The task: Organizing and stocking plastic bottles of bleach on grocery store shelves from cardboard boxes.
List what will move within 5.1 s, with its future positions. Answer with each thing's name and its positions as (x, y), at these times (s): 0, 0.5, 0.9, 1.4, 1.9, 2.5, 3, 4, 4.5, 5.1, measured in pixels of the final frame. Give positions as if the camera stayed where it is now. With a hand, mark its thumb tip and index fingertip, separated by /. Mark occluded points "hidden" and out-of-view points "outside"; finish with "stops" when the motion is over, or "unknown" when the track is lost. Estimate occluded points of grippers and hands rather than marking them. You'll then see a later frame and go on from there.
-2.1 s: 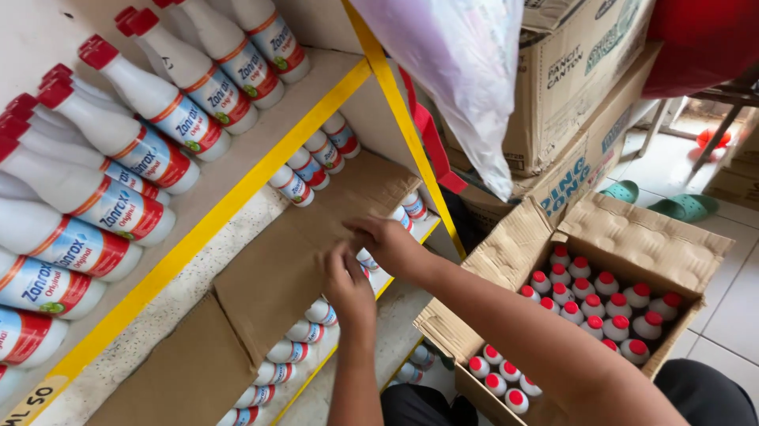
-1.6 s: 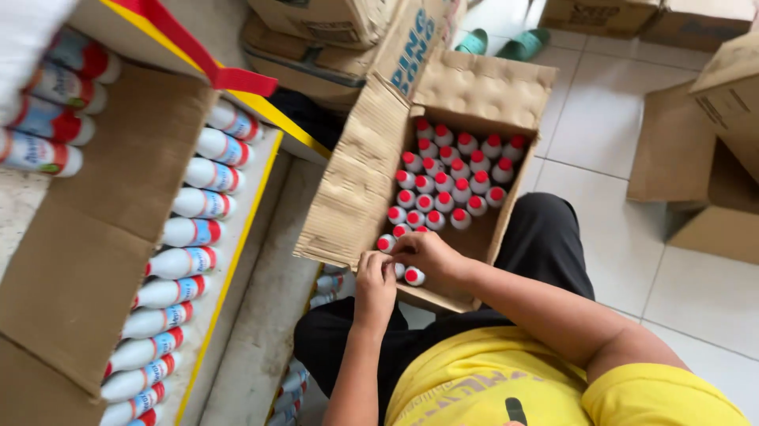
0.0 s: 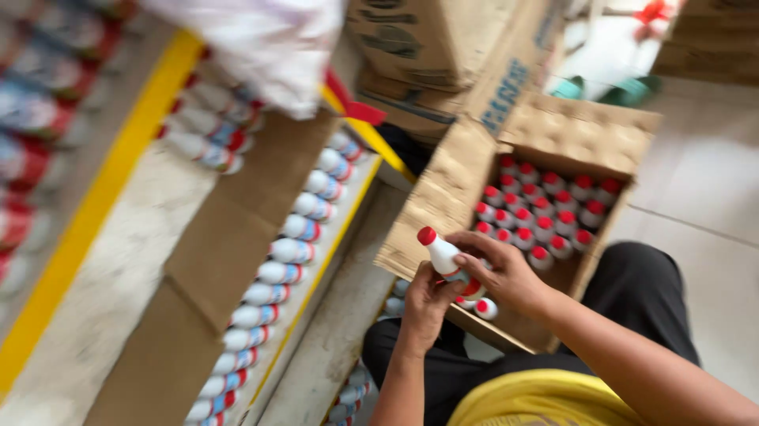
small white bleach bottle with red cap: (448, 260) (259, 211) (201, 178) (185, 171) (192, 174) stops
small white bleach bottle with red cap: hidden hidden hidden hidden (480, 302) (480, 302) (477, 296) (452, 269) (436, 273) (367, 244)
left hand: (462, 283)/(452, 264) (289, 224)/(261, 202) (227, 191)/(212, 179) (199, 174)/(177, 171) (208, 183)/(199, 185) (470, 286)/(468, 280) (478, 299)/(472, 285) (454, 278)/(448, 260) (449, 291)/(438, 265) (383, 276)/(370, 251)
right hand: (458, 257)/(448, 239) (285, 217)/(272, 193) (247, 207)/(226, 186) (320, 278)/(298, 267) (446, 280)/(438, 271) (479, 288)/(475, 279) (483, 302)/(477, 287) (480, 278)/(469, 272) (460, 291)/(460, 262) (398, 275)/(396, 250)

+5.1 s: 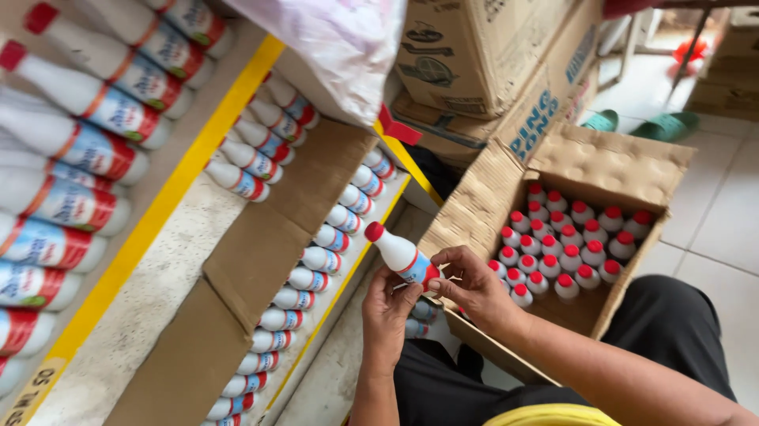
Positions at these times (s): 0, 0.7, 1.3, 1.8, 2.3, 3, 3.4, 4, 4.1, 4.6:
small white bleach bottle with red cap: (403, 257) (307, 151) (303, 132) (300, 118) stops
small white bleach bottle with red cap: (567, 286) (567, 286) (567, 286) (567, 286) (582, 276) (532, 303) (521, 281) (426, 262) (398, 251) (292, 170)
left hand: (419, 286)/(407, 263) (325, 165)/(304, 159) (293, 119)/(272, 117) (427, 209)/(417, 202) (542, 328)/(545, 309) (547, 323)/(528, 292) (524, 302)/(511, 283) (421, 285)/(422, 268) (397, 274)/(391, 251) (300, 189)/(288, 173)
right hand: (434, 287)/(431, 264) (393, 257)/(384, 235) (509, 329)/(508, 317) (533, 330)/(527, 321) (571, 296)/(558, 268) (544, 287)/(533, 273) (543, 280)/(540, 247) (443, 294)/(439, 269) (413, 278)/(410, 250) (313, 189)/(303, 162)

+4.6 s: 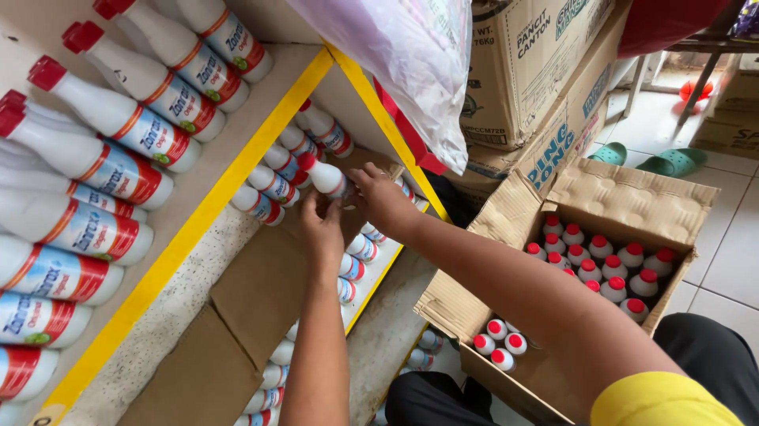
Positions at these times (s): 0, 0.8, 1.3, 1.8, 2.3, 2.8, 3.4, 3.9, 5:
small white bleach bottle with red cap: (327, 179) (300, 146) (306, 143) (311, 140) stops
small white bleach bottle with red cap: (503, 359) (503, 359) (503, 359) (503, 359) (498, 336) (540, 316) (511, 291) (431, 259) (301, 159)
left hand: (338, 199)/(326, 182) (323, 181)/(311, 160) (366, 228)/(357, 199) (516, 311)/(516, 291) (529, 332)/(531, 315) (554, 334)/(540, 316) (521, 318)/(517, 300) (449, 291)/(435, 264) (310, 177)/(294, 175)
right hand: (353, 200)/(345, 171) (333, 188)/(325, 171) (375, 234)/(361, 220) (532, 305)/(522, 292) (553, 316)/(539, 298) (546, 303)/(540, 286) (542, 310)/(534, 293) (466, 282)/(455, 259) (323, 186)/(314, 158)

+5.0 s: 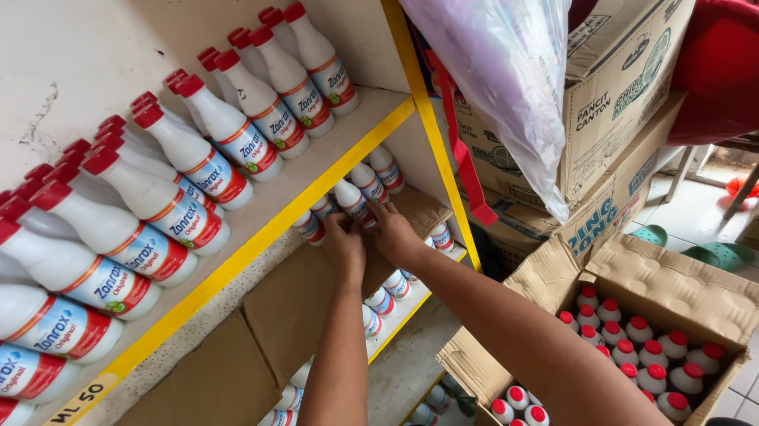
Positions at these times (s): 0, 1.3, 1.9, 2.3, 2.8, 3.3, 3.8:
small white bleach bottle with red cap: (536, 415) (536, 415) (538, 413) (546, 400) (533, 396) (485, 352) (355, 256)
left hand: (360, 219)/(345, 215) (519, 386)/(520, 379) (534, 422)/(535, 403) (553, 420)/(537, 393) (542, 410)/(530, 383) (495, 379)/(475, 345) (370, 280)/(349, 255)
right hand: (372, 229)/(367, 203) (527, 392)/(526, 382) (552, 417)/(545, 398) (555, 396)/(543, 372) (542, 392)/(536, 375) (506, 395)/(501, 349) (373, 286)/(371, 250)

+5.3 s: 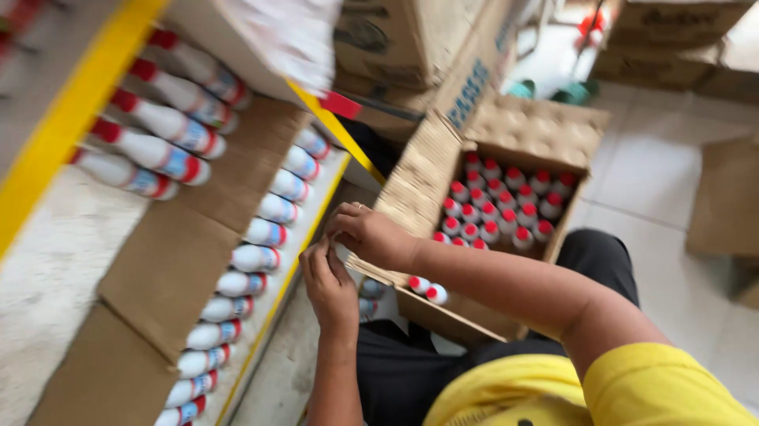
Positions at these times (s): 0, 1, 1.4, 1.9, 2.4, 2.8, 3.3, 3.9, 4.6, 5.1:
small white bleach bottle with red cap: (436, 293) (452, 283) (455, 277) (433, 263) (363, 267) (194, 241) (156, 191) (153, 200) stops
small white bleach bottle with red cap: hidden (528, 244) (528, 244) (528, 244) (528, 244) (528, 244) (528, 244) (528, 244) (528, 244) (507, 235)
left hand: (330, 252)/(325, 237) (434, 289)/(435, 285) (459, 298)/(440, 284) (430, 280)/(422, 263) (378, 284)/(348, 256) (227, 249)/(188, 242) (190, 205)/(160, 202) (189, 216)/(156, 212) (460, 283)/(455, 280) (506, 274)/(505, 252)
right hand: (339, 241)/(330, 233) (451, 295)/(446, 281) (453, 276)/(444, 262) (451, 289)/(446, 261) (386, 291)/(386, 253) (239, 254)/(220, 219) (203, 220)/(184, 190) (218, 234)/(191, 219) (474, 278)/(470, 271) (518, 250)/(505, 224)

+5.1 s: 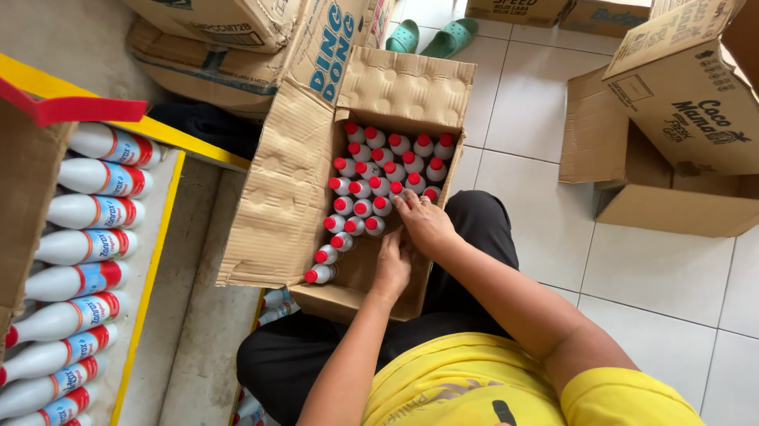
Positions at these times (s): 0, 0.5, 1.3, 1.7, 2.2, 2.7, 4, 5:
small white bleach bottle with red cap: (408, 201) (398, 238) (311, 259) (135, 239) outside outside hidden hidden
small white bleach bottle with red cap: (431, 195) (431, 195) hidden hidden hidden hidden (426, 202) (401, 251)
left hand: (406, 247)/(403, 224) (405, 256)/(388, 228) (311, 301)/(308, 264) (151, 304)/(113, 269) (6, 166)/outside outside (407, 263)/(407, 253) (403, 274)/(393, 256)
right hand: (414, 223)/(399, 197) (402, 237)/(389, 226) (309, 276)/(296, 249) (138, 287)/(112, 251) (14, 158)/outside (14, 174)/outside (426, 220)/(422, 208) (401, 222)/(395, 206)

